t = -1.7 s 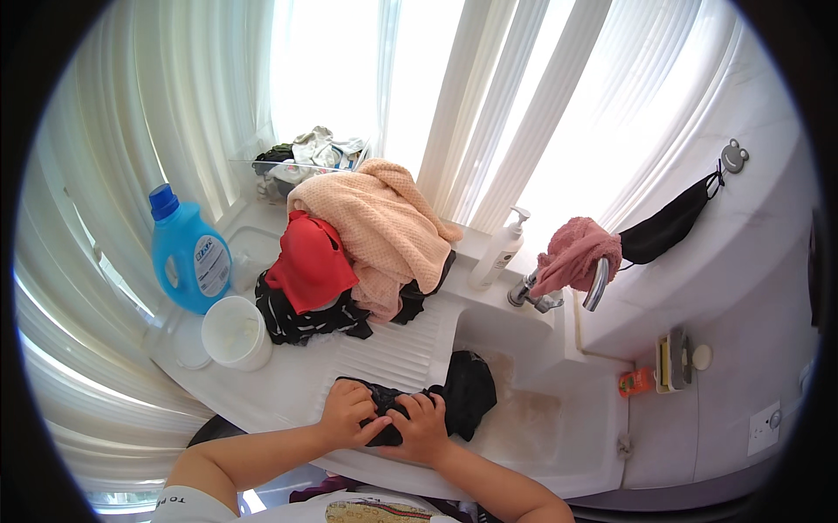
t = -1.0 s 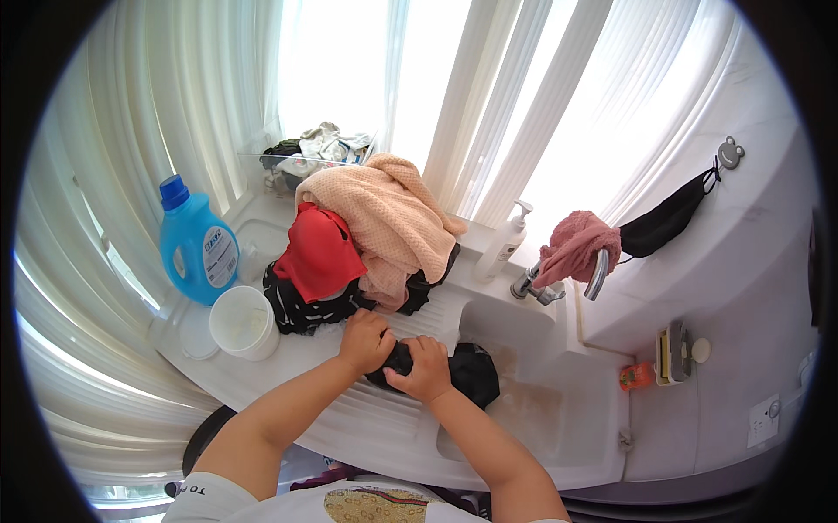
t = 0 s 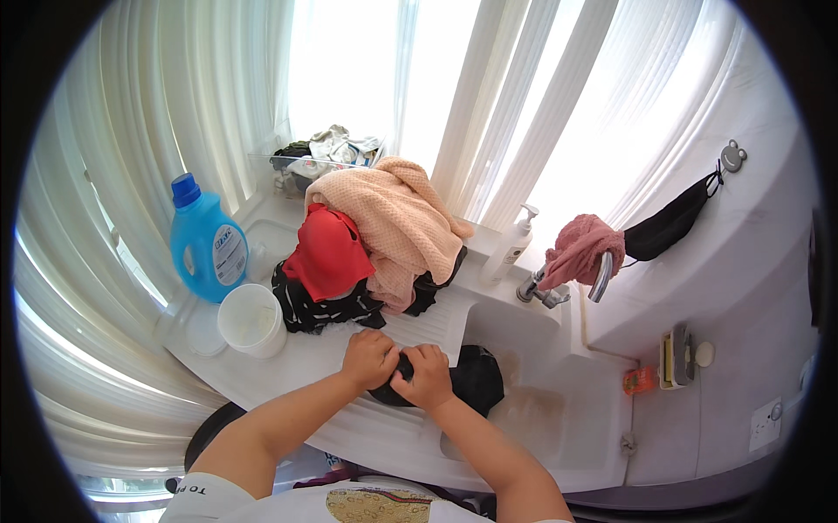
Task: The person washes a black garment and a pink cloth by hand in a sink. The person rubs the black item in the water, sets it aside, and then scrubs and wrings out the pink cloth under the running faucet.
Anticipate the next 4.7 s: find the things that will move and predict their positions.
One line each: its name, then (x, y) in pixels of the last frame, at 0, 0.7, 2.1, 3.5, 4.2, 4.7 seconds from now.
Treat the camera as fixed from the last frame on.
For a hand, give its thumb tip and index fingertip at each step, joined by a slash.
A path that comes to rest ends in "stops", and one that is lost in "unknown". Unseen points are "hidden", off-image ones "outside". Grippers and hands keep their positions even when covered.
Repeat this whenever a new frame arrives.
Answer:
black garment: (445, 377) (443, 372) (454, 384) (481, 395) (509, 370) (429, 392)
left hand: (394, 361)/(390, 356) (388, 349)/(384, 335) (427, 365)/(412, 360) (472, 376)/(466, 347) (494, 362)/(490, 338) (398, 363)/(407, 320)
right hand: (391, 383)/(399, 354) (386, 376)/(400, 347) (468, 406)/(479, 386) (488, 399)/(489, 377) (524, 381)/(545, 343) (420, 358)/(436, 322)

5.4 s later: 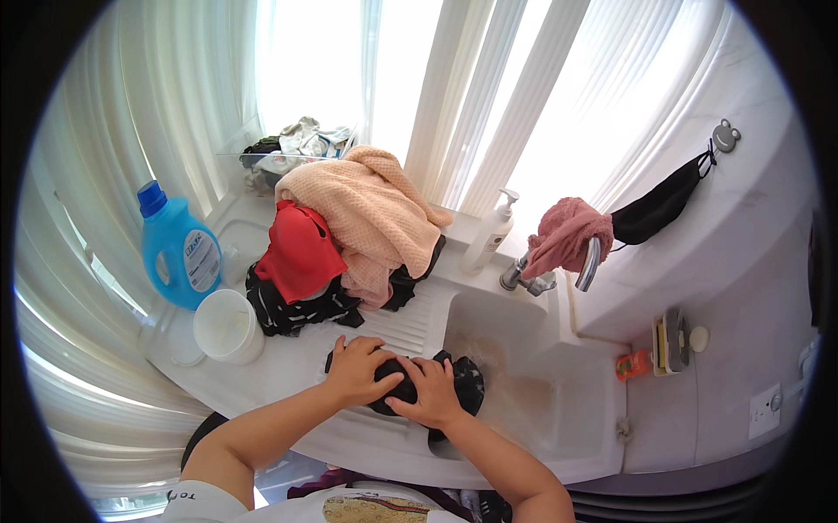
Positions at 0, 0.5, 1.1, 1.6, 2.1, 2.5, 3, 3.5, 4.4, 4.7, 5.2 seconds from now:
black garment: (412, 382) (413, 381) (416, 398) (421, 393) (434, 375) (477, 383) (457, 367) (394, 368) (405, 383) (406, 380) (403, 387)
left hand: (394, 375)/(388, 357) (391, 374)/(390, 351) (391, 408)/(388, 382) (395, 395)/(391, 378) (405, 387)/(395, 351) (488, 415)/(472, 388) (427, 329)/(408, 317) (368, 343)/(352, 317) (382, 363)/(373, 363) (382, 371)/(372, 353) (378, 384)/(364, 360)
right hand: (388, 402)/(398, 363) (387, 398)/(399, 358) (382, 422)/(396, 384) (389, 410)/(401, 377) (449, 380)/(462, 374) (497, 372)/(496, 370) (481, 371)/(468, 355) (396, 382)/(428, 335) (376, 385)/(384, 355) (385, 395)/(397, 368) (371, 410)/(380, 367)

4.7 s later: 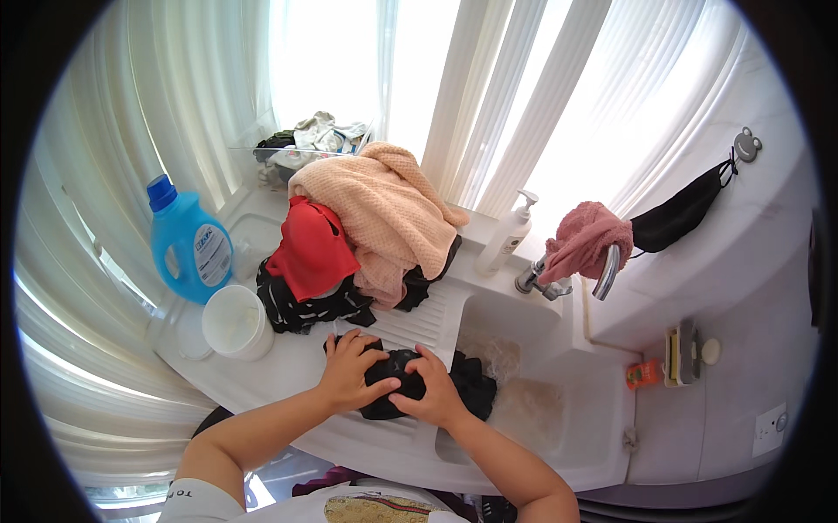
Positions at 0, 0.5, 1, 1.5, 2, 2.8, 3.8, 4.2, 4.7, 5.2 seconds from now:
black garment: (412, 382) (410, 388) (415, 388) (419, 385) (418, 381) (444, 382) (609, 378) (505, 382) (501, 383) (558, 383)
left hand: (388, 372)/(379, 354) (384, 385)/(371, 360) (388, 378)/(377, 362) (398, 384)/(381, 353) (404, 375)/(386, 348) (402, 356)/(390, 357) (548, 380)/(546, 374) (459, 360)/(461, 371) (483, 405)/(448, 371) (522, 380)/(517, 359)
right hand: (391, 397)/(404, 369) (377, 411)/(387, 367) (383, 405)/(393, 374) (379, 410)/(394, 364) (384, 400)/(398, 361) (382, 385)/(401, 363) (664, 367)/(673, 352) (512, 394)/(526, 376) (509, 404)/(515, 377) (587, 377)/(590, 339)

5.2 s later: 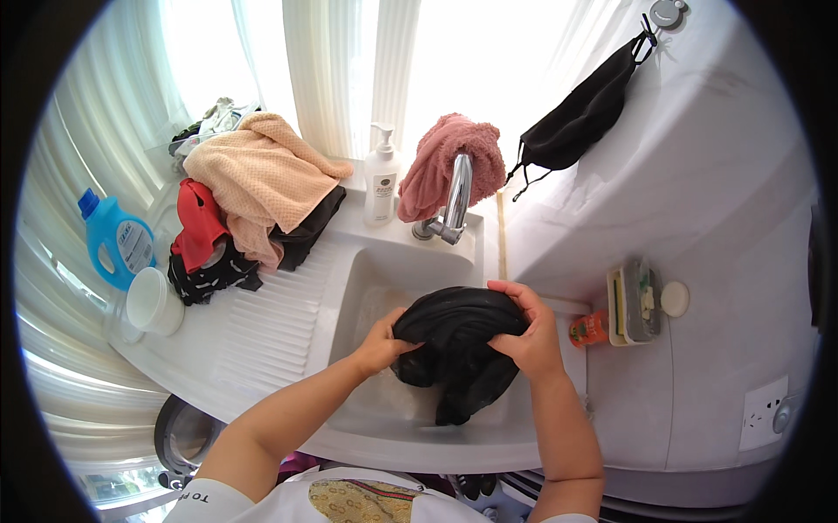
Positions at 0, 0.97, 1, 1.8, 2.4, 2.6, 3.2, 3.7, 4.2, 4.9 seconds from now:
black garment: (458, 343) (412, 350) (411, 351) (409, 351) (430, 338) (426, 315) (424, 307) (419, 316) (411, 331) (413, 358)
left hand: (423, 340)/(420, 316) (398, 365)/(392, 333) (399, 366)/(391, 332) (390, 385)/(382, 350) (413, 392)/(386, 306) (418, 387)/(410, 301) (384, 267)/(397, 253) (379, 319)/(389, 309) (383, 314)/(387, 290) (397, 414)/(421, 398)
right hand: (485, 336)/(485, 287) (423, 351)/(444, 333) (427, 352)/(443, 337) (408, 346)/(440, 343) (440, 296)/(433, 289) (446, 274)/(428, 265) (488, 338)/(457, 321) (477, 327)/(457, 303) (465, 326)/(440, 318) (422, 332)/(409, 337)

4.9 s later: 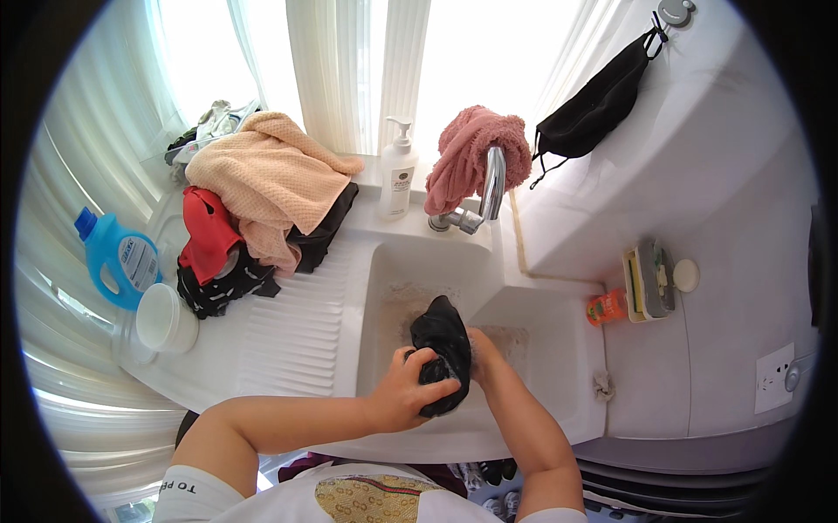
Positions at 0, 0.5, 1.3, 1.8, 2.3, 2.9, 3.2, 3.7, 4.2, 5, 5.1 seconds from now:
black garment: (441, 350) (382, 323) (246, 314) (231, 313) (235, 309) (231, 312) (231, 312) (231, 312) (231, 312) (230, 303) (227, 303)
peach-pink textured cloth: (268, 177) (268, 177) (268, 177) (268, 177) (254, 178) (399, 278) (461, 309) (470, 349) (423, 366) (393, 369) (393, 369)
folded dark grey garment with button: (321, 237) (321, 237) (321, 237) (321, 237) (321, 237) (321, 237) (321, 237) (321, 237) (321, 237) (293, 191) (288, 183)
left hand: (433, 408)/(458, 389) (365, 349)/(350, 307) (203, 326)/(200, 321) (249, 363)/(204, 328) (293, 364)/(262, 296) (329, 255)/(298, 211) (451, 321)/(431, 270) (443, 373)/(431, 333) (383, 370)/(380, 328) (276, 351)/(288, 324) (277, 348)/(287, 322)
right hand: (448, 323)/(435, 330) (428, 278)/(407, 291) (266, 302)/(309, 289) (273, 268)/(307, 221) (268, 214)/(283, 177) (530, 335)/(562, 285) (517, 355)/(533, 316) (481, 376)/(495, 334) (394, 338)/(399, 311) (306, 214)/(302, 208) (305, 190)/(301, 183)

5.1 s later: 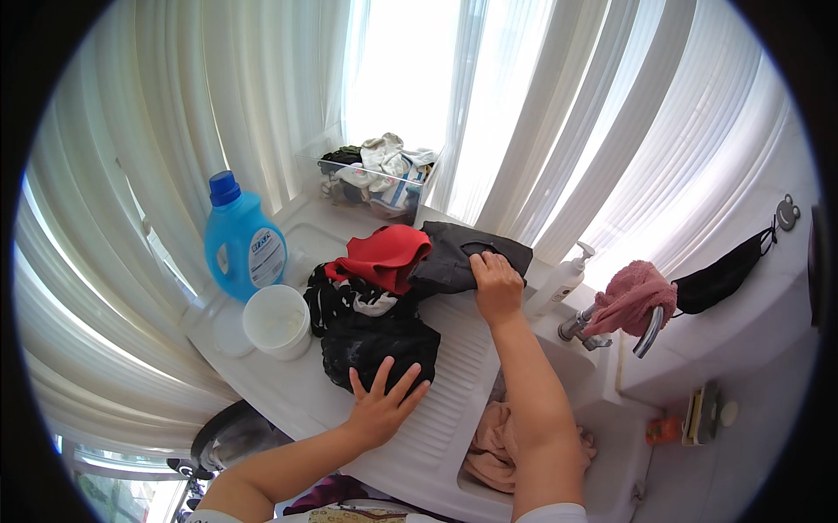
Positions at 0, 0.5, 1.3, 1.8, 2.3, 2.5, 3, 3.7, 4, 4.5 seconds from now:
black garment: (380, 349) (396, 307) stops
peach-pink textured cloth: (504, 447) (504, 447) (562, 435) (588, 422) (588, 422) (588, 422) (574, 458) (552, 429) (550, 433) (581, 452)
folded dark grey garment with button: (465, 256) (493, 266) (486, 277) stops
left hand: (401, 400)/(425, 383) (439, 335)/(448, 322) (526, 408)/(535, 368) (543, 389)/(541, 374) (510, 413)/(519, 412) (509, 409)/(519, 407) (512, 423)/(512, 398) (497, 428)/(493, 403) (496, 422)/(494, 400) (507, 460)/(523, 427)
right hand: (479, 270)/(478, 263) (498, 309)/(498, 286) (537, 409)/(567, 375) (597, 334)/(598, 330) (537, 393)/(527, 397) (511, 393)/(505, 396) (525, 467)/(522, 451) (502, 417)/(509, 395) (498, 413)/(503, 389) (532, 464)/(532, 450)

